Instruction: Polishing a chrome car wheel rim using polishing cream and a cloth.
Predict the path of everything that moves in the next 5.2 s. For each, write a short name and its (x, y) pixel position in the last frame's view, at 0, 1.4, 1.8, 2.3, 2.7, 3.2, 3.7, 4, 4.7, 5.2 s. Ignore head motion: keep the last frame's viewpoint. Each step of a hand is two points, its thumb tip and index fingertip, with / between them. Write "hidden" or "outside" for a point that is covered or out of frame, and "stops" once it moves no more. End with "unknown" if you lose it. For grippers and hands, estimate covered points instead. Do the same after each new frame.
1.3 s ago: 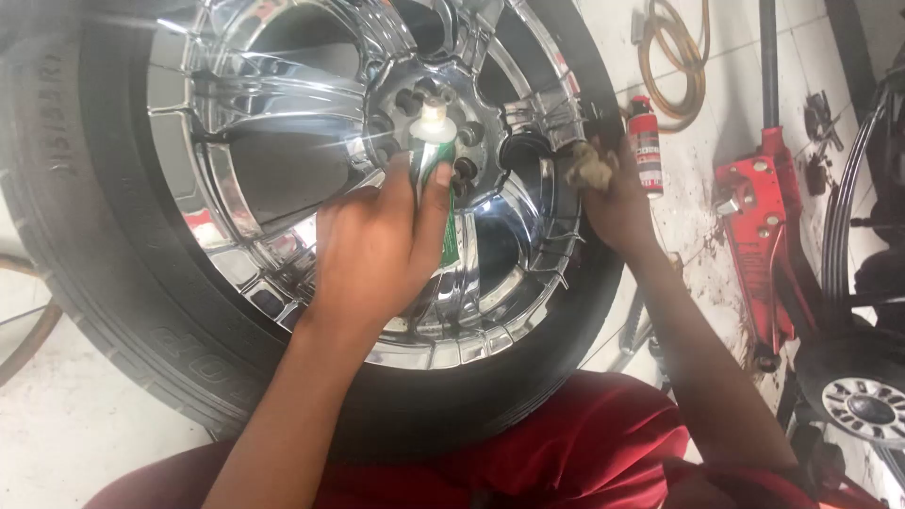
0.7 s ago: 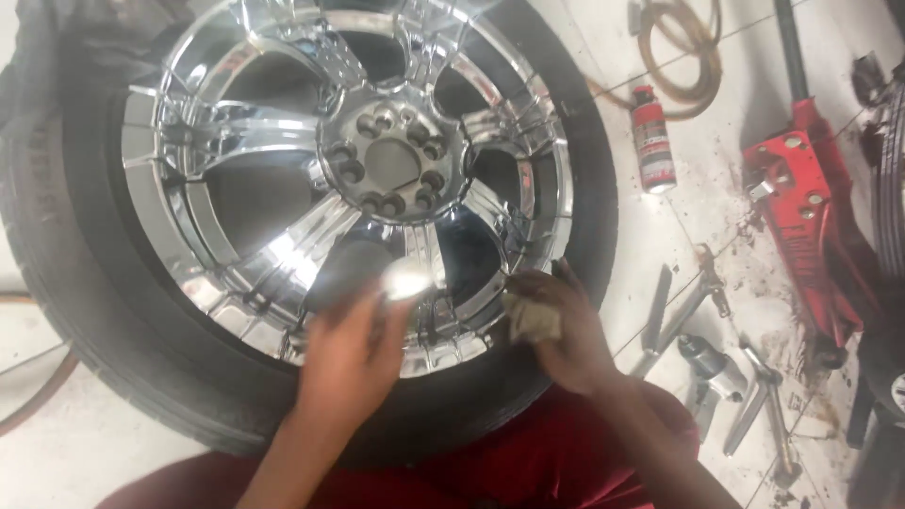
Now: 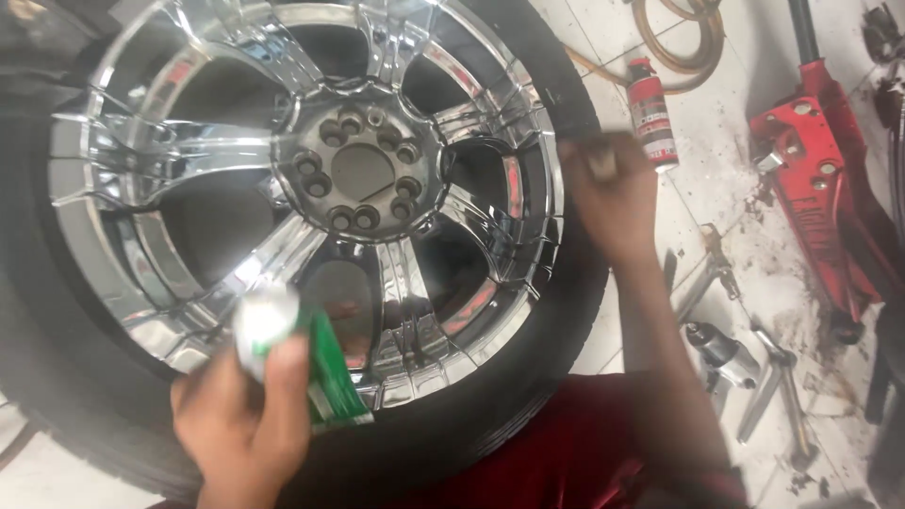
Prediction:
green polishing cream tube: (304, 361) (219, 479) (108, 391) (141, 311) (426, 291) (425, 297) (424, 303) (425, 302) (427, 297) (435, 284)
small beige polishing cloth: (602, 163) hidden hidden hidden (541, 248) (497, 297) (494, 312) (496, 312) (498, 317) hidden
chrome car wheel with tire: (361, 170) (355, 183) (387, 192) (383, 201) (375, 172) stops
left hand: (290, 334)/(284, 307) (141, 475)/(164, 409) (32, 373)/(61, 395) (110, 302)/(136, 277) (408, 304)/(410, 256) (401, 319)/(410, 280) (396, 323)/(403, 288) (395, 324)/(401, 287) (401, 318)/(406, 282) (402, 296)/(407, 276)
right hand: (569, 151)/(583, 147) (490, 164)/(477, 147) (514, 210)/(511, 200) (514, 239)/(503, 217) (563, 221)/(556, 184) (465, 301)/(488, 237) (451, 314)/(467, 262) (453, 312)/(467, 261) (461, 314)/(470, 262) (537, 353)/(539, 276)

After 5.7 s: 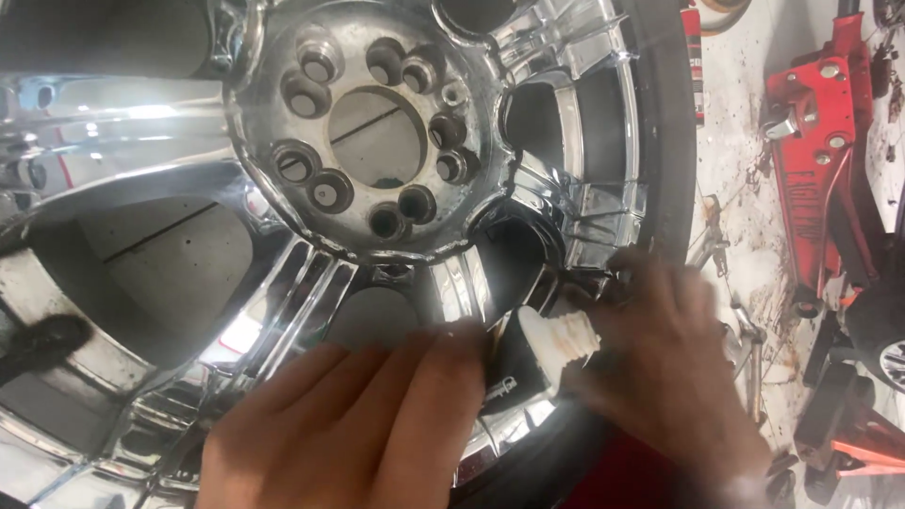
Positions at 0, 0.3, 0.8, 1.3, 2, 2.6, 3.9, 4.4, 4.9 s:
green polishing cream tube: (516, 359) (517, 359) (513, 358) (515, 359) (520, 354) (529, 346) (485, 334) (509, 327) (504, 333)
left hand: (484, 368)/(456, 343) (483, 374)/(454, 345) (479, 377)/(452, 341) (479, 380)/(450, 348) (476, 377)/(458, 342) (479, 366)/(461, 345) (410, 362)/(435, 329) (448, 370)/(447, 346) (445, 397)/(445, 359)
right hand: (575, 372)/(569, 296) (570, 375)/(595, 318) (573, 360)/(563, 299) (571, 375)/(579, 373) (581, 342)/(576, 282) (575, 342)/(591, 336) (574, 380)/(592, 267) (515, 351)/(556, 269) (583, 293)/(567, 268)

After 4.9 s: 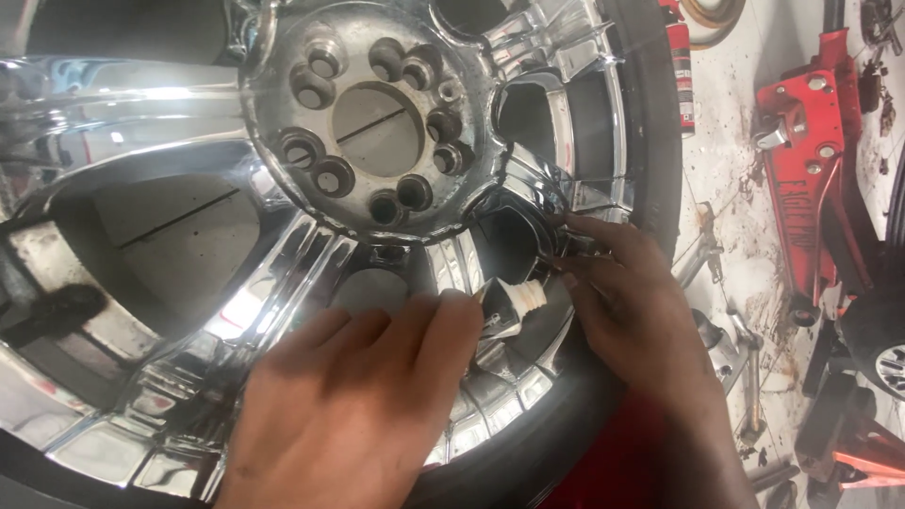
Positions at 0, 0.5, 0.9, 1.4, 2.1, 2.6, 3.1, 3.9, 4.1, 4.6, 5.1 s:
green polishing cream tube: (498, 308) (504, 306) (512, 307) (516, 303) (495, 326) (484, 295) (499, 286) (513, 287) (509, 284) (499, 290) (504, 282)
small beige polishing cloth: hidden hidden hidden hidden (589, 430) hidden hidden hidden hidden hidden (595, 259)
left hand: (441, 368)/(441, 330) (446, 358)/(446, 328) (460, 347)/(449, 335) (459, 358)/(448, 334) (410, 355)/(452, 319) (411, 333)/(442, 295) (423, 339)/(440, 301) (435, 338)/(454, 305) (435, 330)/(451, 305) (423, 329)/(446, 305) (432, 333)/(448, 306)
right hand: (572, 283)/(558, 259) (564, 276)/(570, 264) (561, 321)/(543, 276) (535, 355)/(550, 338) (532, 429)/(558, 307) (521, 385)/(550, 276) (524, 395)/(531, 337) (557, 300)/(572, 258) (534, 308)/(550, 266) (518, 345)/(545, 302) (572, 298)/(562, 277)

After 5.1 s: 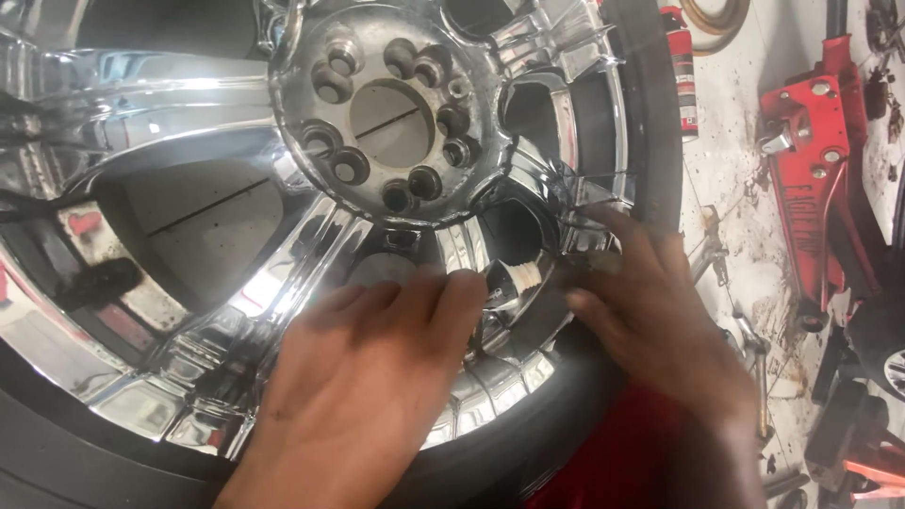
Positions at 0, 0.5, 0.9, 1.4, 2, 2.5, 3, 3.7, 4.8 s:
green polishing cream tube: (502, 284) (494, 290) (494, 290) (494, 285) (506, 257) (493, 248) (492, 247) (496, 242) (500, 251)
small beige polishing cloth: (591, 264) (622, 266) (650, 268) (510, 323) (524, 266) (537, 259) (531, 274) (508, 316) (542, 274)
left hand: (435, 332)/(450, 306) (418, 332)/(439, 308) (406, 328)/(442, 307) (414, 327)/(445, 304) (412, 324)/(458, 267) (453, 284)/(444, 257) (441, 281)/(444, 256) (437, 266)/(445, 237) (445, 280)/(459, 248)
right hand: (569, 302)/(559, 282) (523, 359)/(525, 324) (627, 291)/(655, 229) (521, 345)/(520, 334) (548, 321)/(532, 264) (535, 280)/(552, 257) (524, 272)/(541, 260) (542, 335)/(524, 315) (578, 261)/(571, 247)

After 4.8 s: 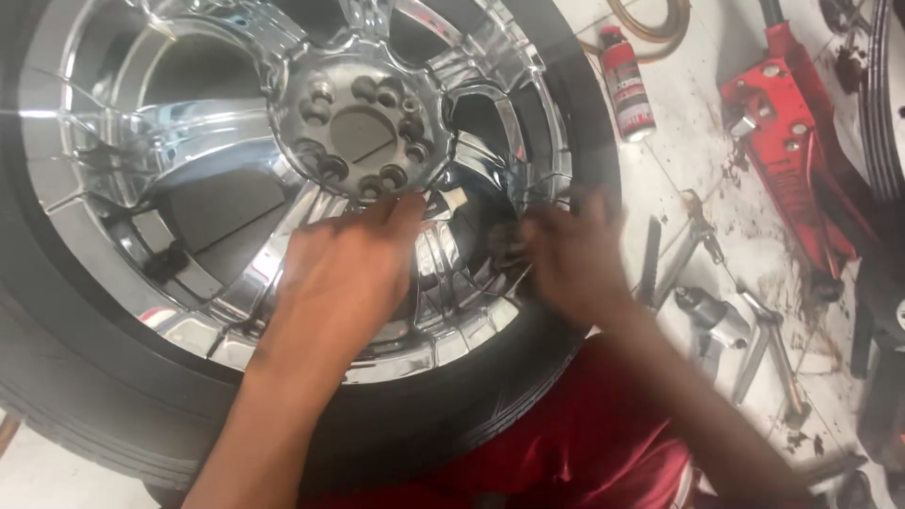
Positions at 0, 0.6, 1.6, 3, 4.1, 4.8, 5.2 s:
green polishing cream tube: (438, 206) (447, 193) (446, 193) (438, 196) (456, 197) (507, 204) (496, 198)
small beige polishing cloth: (506, 246) (502, 220) (531, 203) (539, 134) (544, 164) stops
left hand: (401, 232)/(408, 209) (385, 249)/(416, 201) (384, 240)/(411, 197) (393, 231)/(415, 205) (429, 224)/(419, 207) (537, 175)/(537, 147) (519, 178)/(516, 171)
right hand: (531, 228)/(527, 221) (543, 214)/(536, 195) (532, 218)/(561, 152) (538, 172)/(586, 95) (521, 211)/(579, 111) (501, 179)/(563, 97) (497, 187)/(568, 100)

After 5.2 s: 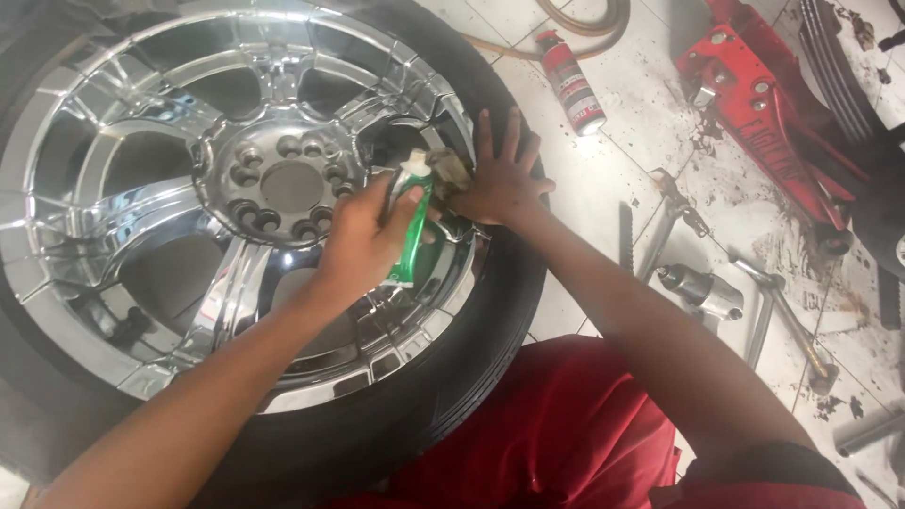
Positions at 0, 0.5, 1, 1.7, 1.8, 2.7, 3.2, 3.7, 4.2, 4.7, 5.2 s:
green polishing cream tube: (409, 219) (404, 207) (405, 214) (414, 209) (414, 209) (411, 214) (412, 213) (400, 216) (386, 199) stops
small beige polishing cloth: (448, 173) (453, 177) (513, 169) (455, 199) (459, 199) (478, 199) (481, 198) (506, 223) (438, 195) stops
left hand: (421, 196)/(426, 189) (412, 176)/(407, 180) (416, 191)/(428, 179) (434, 225)/(438, 208) (434, 227)/(436, 213) (428, 224)/(437, 220) (426, 223)/(436, 225) (415, 201)/(432, 197) (398, 178)/(414, 190) (402, 179)/(419, 188) (400, 176)/(420, 182)
right hand: (444, 206)/(491, 108) (472, 178)/(477, 127) (559, 151)/(532, 138) (446, 210)/(448, 140) (439, 217)/(447, 147) (440, 212)/(450, 164) (438, 213)/(447, 167) (505, 199)/(509, 138) (507, 220)/(455, 211) (503, 220)/(457, 217) (510, 223)/(459, 218)

